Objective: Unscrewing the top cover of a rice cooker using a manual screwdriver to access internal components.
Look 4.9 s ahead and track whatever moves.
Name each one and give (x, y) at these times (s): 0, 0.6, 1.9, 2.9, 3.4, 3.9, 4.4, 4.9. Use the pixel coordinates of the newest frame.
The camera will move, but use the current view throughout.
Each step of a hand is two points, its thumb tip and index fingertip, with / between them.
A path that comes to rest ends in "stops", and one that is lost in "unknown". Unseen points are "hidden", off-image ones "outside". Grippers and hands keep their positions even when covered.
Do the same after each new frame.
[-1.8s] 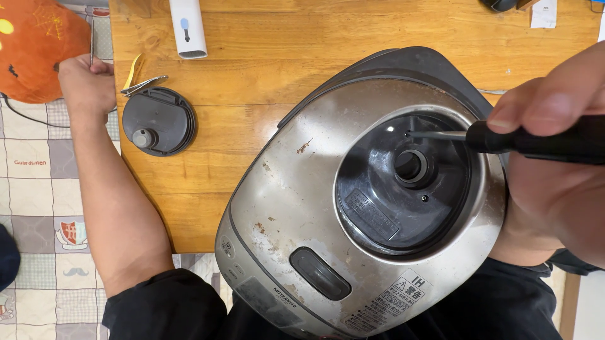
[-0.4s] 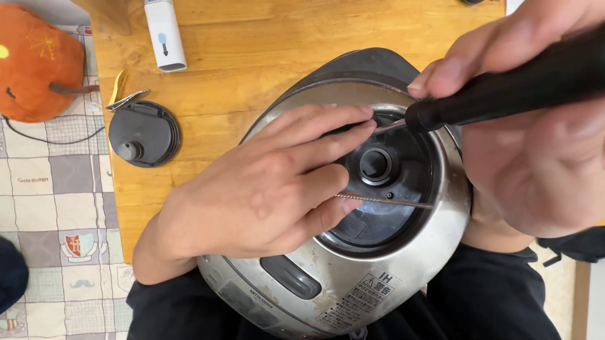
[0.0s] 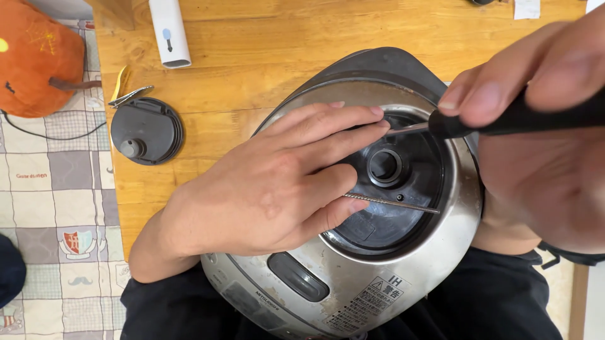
black-handled screwdriver: (496, 119) (491, 136) (490, 132) (490, 131) (490, 137) (489, 143) (490, 136) (492, 130)
left hand: (363, 205)/(327, 193) (364, 201)/(333, 190) stops
right hand: (557, 174)/(562, 126) (591, 198)/(567, 129) (588, 210)/(552, 138) (591, 199)/(563, 135) (588, 196)/(562, 133) (584, 188)/(563, 132) (586, 182)/(568, 127) (587, 193)/(572, 142)

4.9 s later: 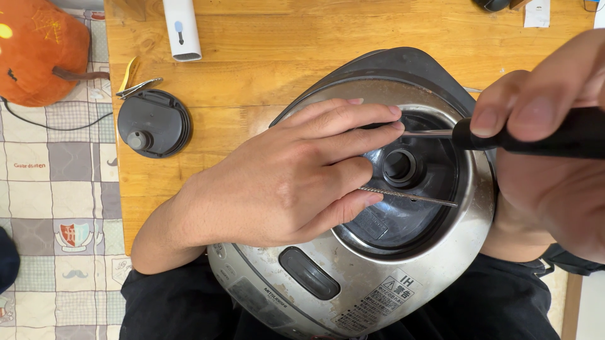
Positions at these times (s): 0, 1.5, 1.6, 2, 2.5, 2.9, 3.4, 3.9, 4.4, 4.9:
right hand: (601, 199)/(587, 148) (599, 188)/(591, 145) (594, 191)/(590, 148) (598, 191)/(596, 149) (597, 188)/(594, 150) (591, 188)/(591, 151) (588, 187)/(590, 153) (587, 182)/(592, 151) stops

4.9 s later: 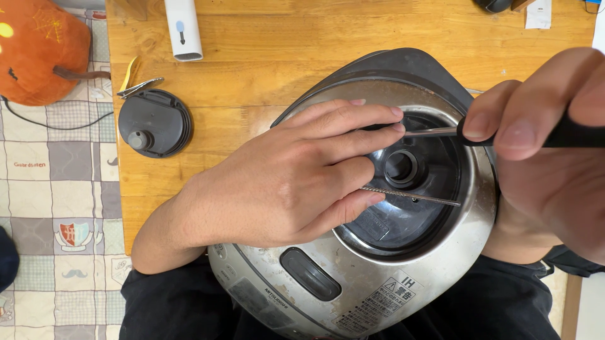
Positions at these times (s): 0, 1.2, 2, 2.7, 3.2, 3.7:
right hand: (590, 180)/(597, 154) (588, 176)/(596, 153) (589, 180)/(600, 160) (590, 177)/(603, 160) (592, 178)/outside unknown

